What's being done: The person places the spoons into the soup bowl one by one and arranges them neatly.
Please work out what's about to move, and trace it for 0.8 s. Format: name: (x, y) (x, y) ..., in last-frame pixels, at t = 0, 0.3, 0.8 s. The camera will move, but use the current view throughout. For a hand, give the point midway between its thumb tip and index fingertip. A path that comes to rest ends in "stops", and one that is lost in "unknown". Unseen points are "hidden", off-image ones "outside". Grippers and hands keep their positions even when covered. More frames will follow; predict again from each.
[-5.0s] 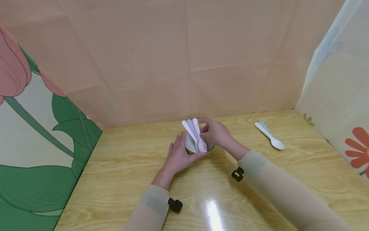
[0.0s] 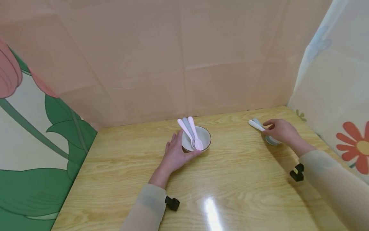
white plastic spoon: (263, 131) (261, 128) (258, 124)
right hand: (271, 128) (268, 126) (265, 116)

